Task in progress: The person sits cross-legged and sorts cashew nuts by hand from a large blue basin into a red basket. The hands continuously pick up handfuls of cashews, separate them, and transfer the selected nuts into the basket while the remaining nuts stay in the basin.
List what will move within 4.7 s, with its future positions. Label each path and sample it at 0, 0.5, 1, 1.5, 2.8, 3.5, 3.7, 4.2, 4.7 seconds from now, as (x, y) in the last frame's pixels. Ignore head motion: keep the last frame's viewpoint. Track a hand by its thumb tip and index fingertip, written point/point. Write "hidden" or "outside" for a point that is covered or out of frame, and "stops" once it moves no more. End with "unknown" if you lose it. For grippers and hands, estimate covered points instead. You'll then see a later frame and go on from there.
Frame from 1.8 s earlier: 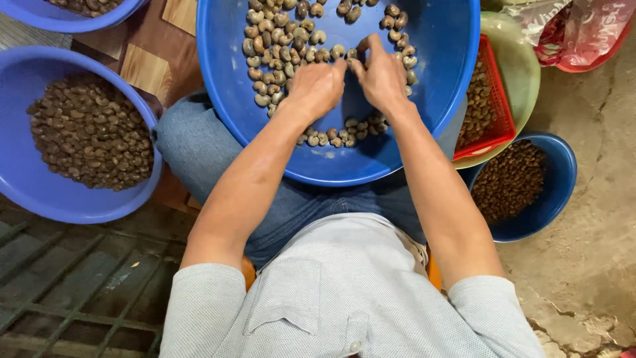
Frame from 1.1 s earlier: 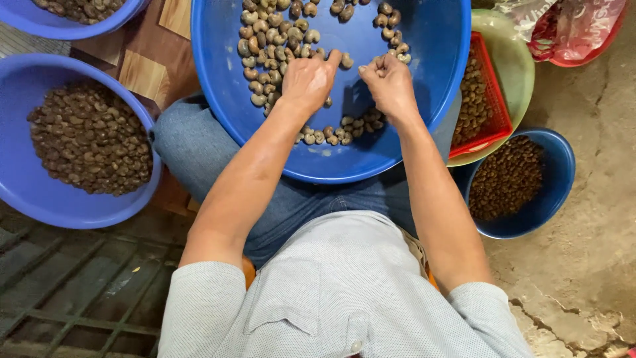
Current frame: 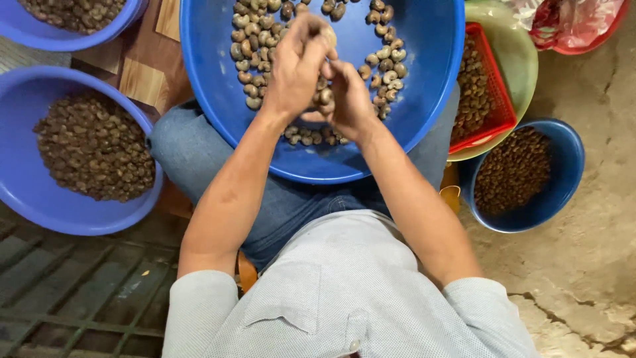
first handful of cashew nuts: (324, 96) (409, 87) (489, 119) hidden hidden hidden hidden hidden hidden
left hand: (322, 41)/(333, 37) (336, 39)/(342, 32) (340, 115)/(351, 71) (304, 93)/(300, 72) (302, 92)/(305, 86) (293, 48)/(303, 39) (296, 50)/(292, 52) (289, 74)/(287, 68) (296, 58)/(281, 66)
right hand: (336, 62)/(330, 77) (424, 50)/(402, 63) (511, 108)/(501, 109) (496, 135)/(496, 135) (350, 120)/(351, 102) (320, 109)/(316, 103) (321, 118)/(321, 96) (353, 71)/(340, 78) (316, 89)/(317, 69)

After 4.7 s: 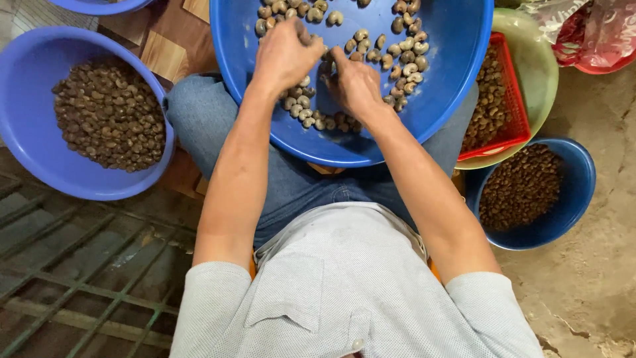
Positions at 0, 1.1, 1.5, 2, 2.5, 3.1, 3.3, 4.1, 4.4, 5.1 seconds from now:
second handful of cashew nuts: hidden hidden hidden (405, 80) (391, 93) (362, 97) (354, 98) (404, 100) (536, 121) hidden
left hand: (317, 43)/(301, 50) (311, 64)/(318, 49) (327, 30)/(321, 41) (349, 70)/(341, 64) (339, 73)/(332, 67) (346, 28)/(361, 23) (354, 28)/(356, 32) (346, 31)/(352, 26) (354, 40)/(353, 38) (323, 49)/(325, 45)
right hand: (333, 78)/(336, 58) (365, 64)/(364, 63) (337, 91)/(339, 79) (424, 50)/(400, 60) (392, 64)/(382, 66) (353, 83)/(364, 57) (351, 75)/(348, 83) (414, 64)/(396, 78) (565, 102)/(547, 102) (524, 121)/(527, 124)

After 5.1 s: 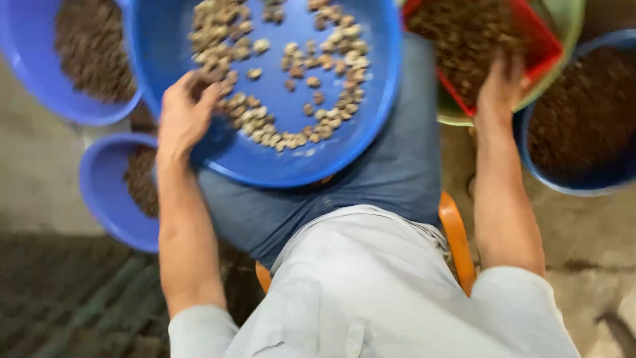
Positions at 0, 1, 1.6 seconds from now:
loose pile of cashew nuts: (219, 35) (197, 32) (222, 18)
left hand: (217, 89)/(219, 83) (155, 65)/(145, 52) (180, 65)/(172, 55)
right hand: (501, 54)/(516, 52) (194, 58)/(176, 24) (225, 57)/(218, 10)

